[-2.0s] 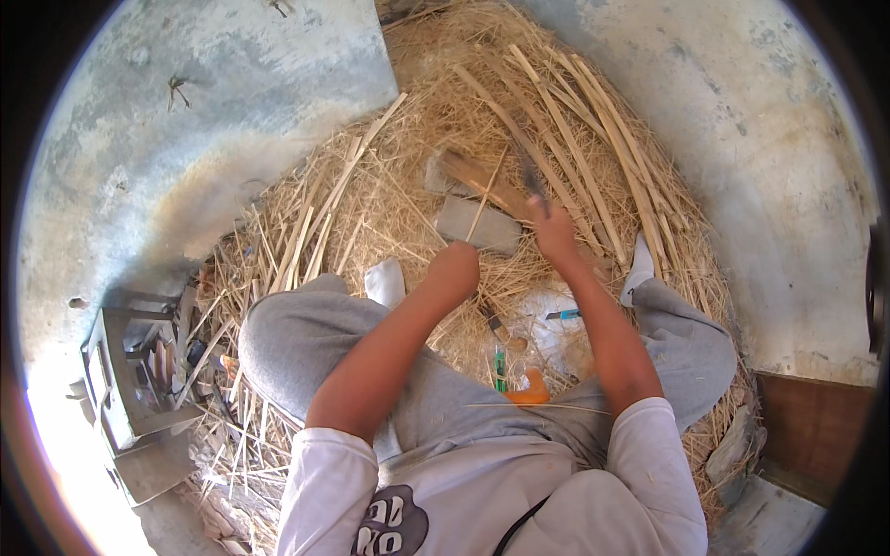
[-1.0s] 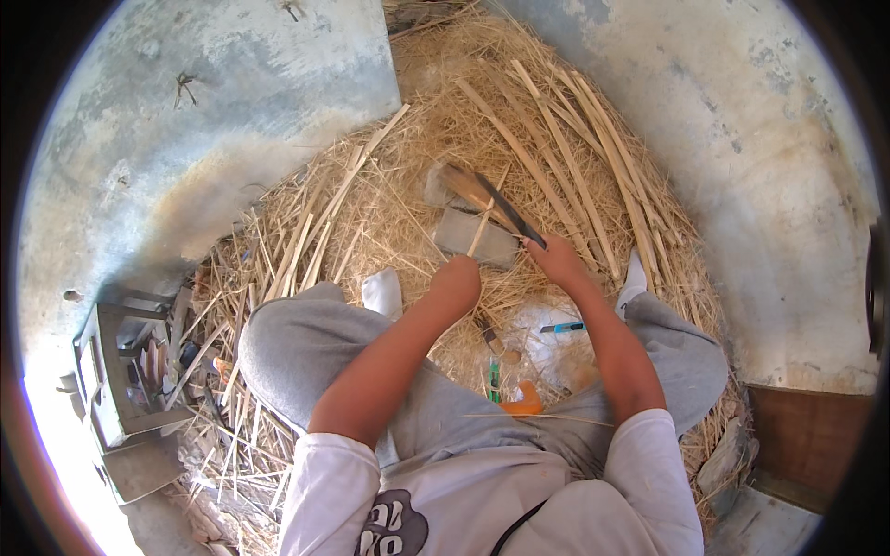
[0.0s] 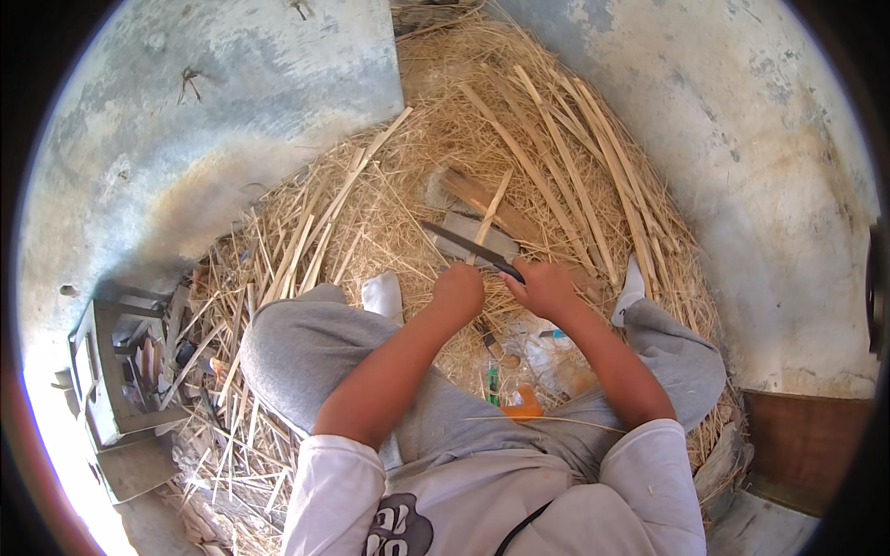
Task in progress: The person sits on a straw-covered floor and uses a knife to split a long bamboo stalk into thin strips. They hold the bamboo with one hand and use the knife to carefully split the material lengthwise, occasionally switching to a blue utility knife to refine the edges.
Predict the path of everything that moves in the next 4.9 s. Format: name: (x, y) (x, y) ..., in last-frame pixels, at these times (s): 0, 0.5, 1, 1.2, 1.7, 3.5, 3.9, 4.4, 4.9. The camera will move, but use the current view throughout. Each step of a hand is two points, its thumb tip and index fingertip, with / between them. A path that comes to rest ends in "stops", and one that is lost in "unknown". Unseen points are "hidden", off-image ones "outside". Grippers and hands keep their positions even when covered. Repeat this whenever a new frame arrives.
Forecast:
long flat bamboo strip: (480, 238) (478, 234) (476, 237) (499, 254) (514, 233) (527, 276) (509, 266) (502, 226) (501, 242)
large black knife: (481, 252) (500, 221) (478, 240) (513, 218) (474, 252) (601, 207) (518, 245) (637, 224) (587, 225)
left hand: (470, 290)/(466, 286) (466, 285)/(461, 283) (463, 286)/(459, 285) (479, 305)/(474, 302) (486, 295)/(476, 300) (480, 333)/(461, 334) (465, 324)/(446, 332) (475, 290)/(456, 303) (490, 270)/(481, 277)
right hand: (506, 278)/(520, 273) (520, 252)/(532, 250) (502, 272)/(515, 271) (531, 251)/(544, 250) (518, 287)/(534, 272) (602, 242)/(610, 249) (563, 265)/(575, 271) (642, 216)/(629, 245) (588, 240)/(588, 244)

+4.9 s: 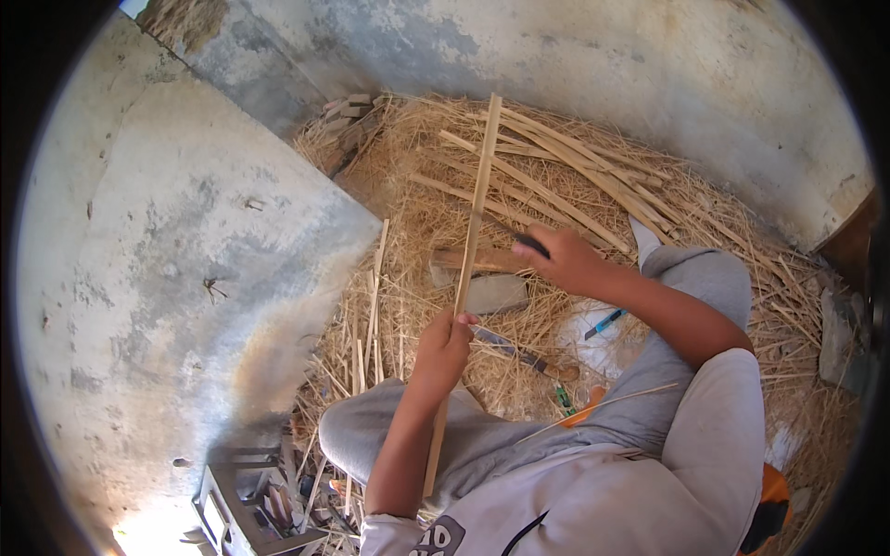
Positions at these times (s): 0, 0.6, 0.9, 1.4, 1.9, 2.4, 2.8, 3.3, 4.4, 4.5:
long flat bamboo strip: (462, 292) (472, 276) (476, 285) (479, 284) (488, 283) (492, 288) (494, 318) (483, 314) (448, 330) (453, 333)
large black knife: (517, 236) (452, 282) (460, 256) (475, 248) (513, 210) (513, 200) (507, 247) (504, 224) (481, 242) (482, 249)
left hand: (464, 317)/(465, 325) (469, 317)/(468, 313) (477, 311)/(474, 315) (479, 329)/(475, 340) (474, 344)/(472, 355) (472, 365)/(471, 366) (449, 416)/(453, 412) (441, 421)/(435, 421) (421, 464)/(422, 464) (423, 466)/(424, 465)
right hand: (519, 249)/(534, 248) (496, 293)/(514, 270) (497, 275)/(521, 261) (508, 268)/(528, 254) (524, 226)/(544, 236) (534, 222)/(555, 227) (537, 262)/(561, 258) (526, 246)/(546, 267) (513, 266)/(532, 260) (506, 275)/(524, 276)

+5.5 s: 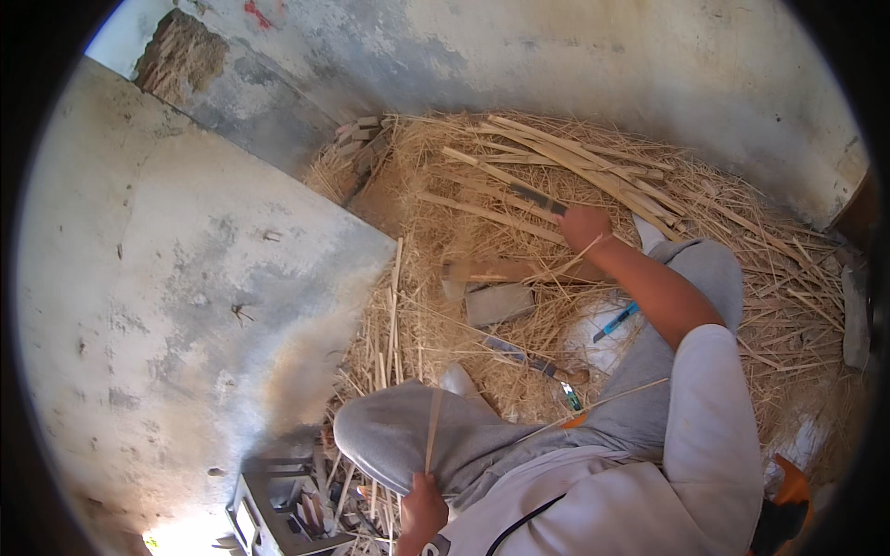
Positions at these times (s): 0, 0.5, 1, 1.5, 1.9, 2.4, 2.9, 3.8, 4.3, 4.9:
long flat bamboo strip: (435, 403) (419, 354) (441, 339) (446, 327) (433, 325) (455, 335) (464, 315) (462, 280) (429, 273) (428, 273)
large black knife: (542, 202) (492, 196) (459, 250) (440, 248) (425, 280) (459, 194) (496, 180) (449, 190) (471, 171) (412, 216)
left hand: (430, 477)/(428, 480) (423, 467)/(439, 475) (443, 438)/(459, 449) (448, 441)/(462, 458) (442, 456)/(456, 473) (452, 466)/(465, 484) (466, 456)/(480, 467) (463, 284)/(476, 304) (432, 286)/(449, 300) (425, 284)/(442, 306)
right hand: (553, 227)/(573, 232) (512, 219)/(535, 252) (490, 273)/(517, 278) (485, 278)/(505, 266) (482, 275)/(498, 263) (484, 244)/(505, 241) (491, 196)/(507, 228) (473, 227)/(489, 254) (485, 214)/(497, 232) (469, 239)/(497, 224)

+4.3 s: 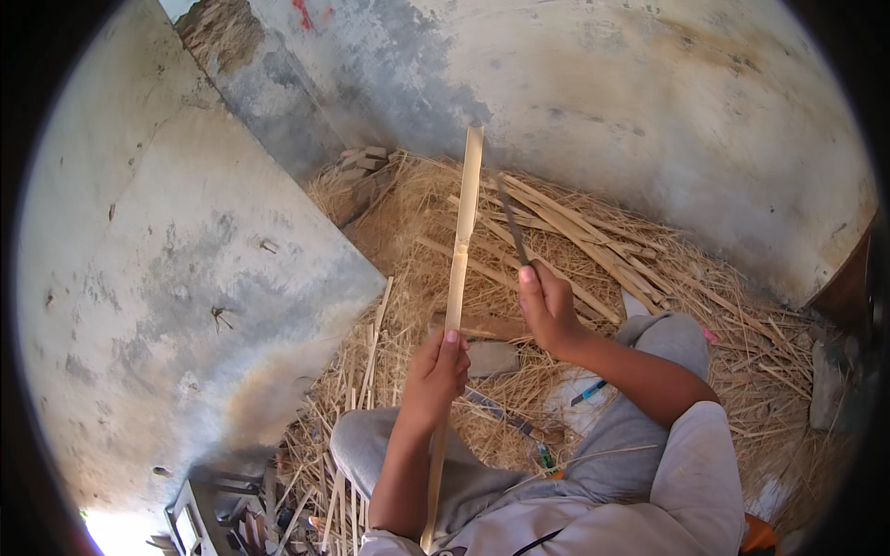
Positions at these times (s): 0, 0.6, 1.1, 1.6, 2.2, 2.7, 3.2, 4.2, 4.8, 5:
long flat bamboo strip: (453, 320) (454, 320) (458, 329) (460, 332) (468, 336) (473, 334) (480, 342) (427, 364) (420, 367) (423, 356)
large black knife: (513, 229) (449, 258) (461, 257) (458, 257) (461, 248) (448, 282) (478, 229) (514, 380) (507, 429) (507, 429)
left hand: (455, 333)/(468, 349) (450, 331)/(462, 355) (459, 335)/(469, 358) (456, 337)/(466, 365) (467, 337)/(477, 362) (469, 340)/(477, 368) (476, 346)/(480, 375) (411, 336)/(445, 347) (418, 361)/(429, 360) (426, 365)/(436, 354)
right hand: (521, 274)/(523, 292) (500, 294)/(527, 284) (506, 287)/(536, 283) (507, 292)/(532, 281) (507, 289)/(532, 282) (505, 296)/(538, 285) (522, 256)/(548, 256) (524, 391)/(549, 390) (609, 393)/(604, 382) (600, 395)/(598, 391)

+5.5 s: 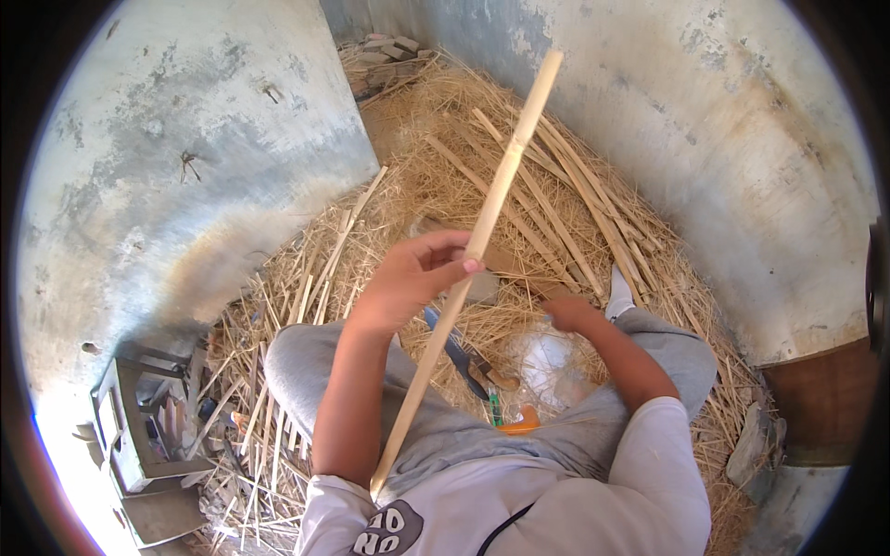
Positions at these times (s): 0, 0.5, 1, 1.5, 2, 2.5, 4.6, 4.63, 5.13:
long flat bamboo strip: (470, 264) (538, 284) (562, 206) (549, 235) (573, 242) (587, 216) (581, 249) (580, 250) (578, 266)
blue utility knife: (581, 324) (642, 241) (662, 225) (625, 247) (642, 176) (669, 119) (639, 245) (643, 227) (666, 236)
left hand: (481, 263)/(482, 241) (539, 283)/(536, 280) (528, 278)/(522, 298) (530, 287)/(522, 316) (543, 317)/(529, 345) (536, 307)/(522, 337) (537, 321)/(519, 353) (537, 323)/(520, 356) (530, 329)/(514, 361)
right hand: (557, 320)/(554, 308) (592, 206)/(590, 211) (613, 213)/(619, 214) (576, 219)/(585, 223) (618, 172)/(621, 172) (633, 133)/(636, 135) (622, 215)/(625, 221) (627, 213)/(628, 217) (596, 226)/(601, 236)

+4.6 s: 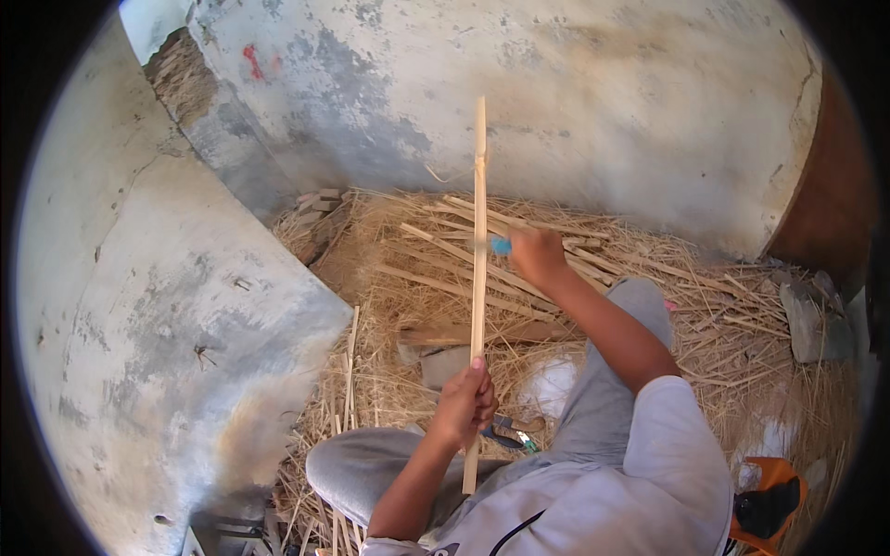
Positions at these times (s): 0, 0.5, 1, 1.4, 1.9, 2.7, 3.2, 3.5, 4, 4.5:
long flat bamboo strip: (478, 292) (487, 303) (455, 304) (479, 303) (442, 279) (475, 291) (513, 288) (494, 297) (461, 311) (476, 325)
blue utility knife: (505, 246) (519, 243) (483, 277) (505, 197) (474, 299) (500, 238) (533, 196) (520, 220) (492, 262) (510, 235)
left hand: (478, 360)/(480, 390) (477, 367)/(479, 396) (457, 346)/(463, 373) (471, 364)/(471, 391) (452, 359)/(463, 386) (480, 360)/(487, 387) (507, 367)/(510, 396) (497, 376)/(499, 400) (467, 368)/(462, 378) (476, 386)/(469, 394)
right hand: (520, 238)/(523, 240) (505, 264)/(514, 269) (486, 268)/(490, 266) (507, 213)/(513, 220) (464, 290)/(470, 288) (499, 245)/(510, 249) (522, 197)/(531, 202) (518, 226)/(529, 229) (507, 252)/(512, 253) (512, 251)/(524, 254)

